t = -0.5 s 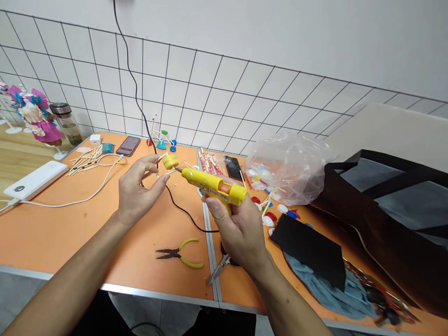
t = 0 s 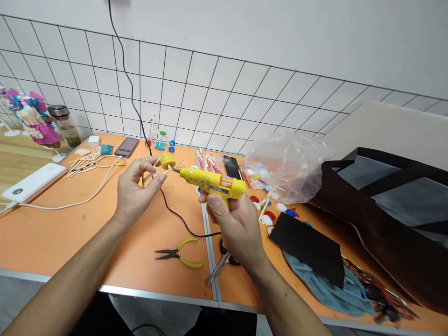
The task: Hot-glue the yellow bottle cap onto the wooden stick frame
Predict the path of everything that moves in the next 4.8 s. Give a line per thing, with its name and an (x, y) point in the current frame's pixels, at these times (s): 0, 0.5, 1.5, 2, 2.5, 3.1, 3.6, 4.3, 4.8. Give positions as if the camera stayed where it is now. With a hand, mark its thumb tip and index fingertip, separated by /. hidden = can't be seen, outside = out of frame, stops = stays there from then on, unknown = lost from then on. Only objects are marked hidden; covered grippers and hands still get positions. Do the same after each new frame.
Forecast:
yellow hot glue gun: (211, 183) (212, 176) (224, 178) (249, 167) (178, 185) (180, 192) stops
wooden stick frame with yellow bottle cap: (162, 168) (154, 169) (151, 179) (142, 156) (149, 166) (162, 174) (164, 171) (165, 172) (160, 176)
left hand: (166, 173)/(154, 173) (152, 160)/(152, 167) (144, 171)/(153, 170) (146, 156)/(134, 160) (150, 159)/(146, 163) (167, 169)/(156, 171) (170, 172)/(156, 170) (171, 173)/(155, 171) (159, 168)/(158, 171)
right hand: (206, 189)/(198, 185) (212, 176)/(200, 179) (227, 182)/(207, 179) (243, 168)/(230, 170) (174, 188)/(179, 179) (177, 172)/(170, 167) (155, 190)/(161, 197) (150, 197)/(155, 203) (151, 196)/(158, 203)

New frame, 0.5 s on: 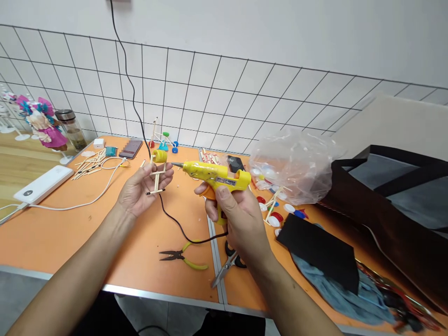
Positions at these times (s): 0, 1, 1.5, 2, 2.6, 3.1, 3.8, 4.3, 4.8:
yellow hot glue gun: (216, 177) (228, 179) (253, 168) (182, 186) (183, 193) stops
wooden stick frame with yellow bottle cap: (158, 171) (154, 180) (145, 157) (152, 168) (165, 175) (167, 173) (168, 173) (163, 178) (163, 178)
left hand: (156, 162)/(156, 169) (147, 173)/(157, 172) (149, 157)/(137, 162) (153, 161)/(150, 165) (170, 171)/(159, 172) (173, 173)/(159, 171) (174, 174)/(159, 172) (162, 169)/(161, 172) (164, 170)/(161, 170)
right hand: (215, 177)/(203, 180) (231, 183)/(210, 180) (247, 168)/(234, 171) (178, 189)/(183, 181) (180, 173)/(173, 169) (159, 191)/(164, 198) (153, 198)/(159, 205) (155, 198)/(161, 204) (171, 171)/(163, 169)

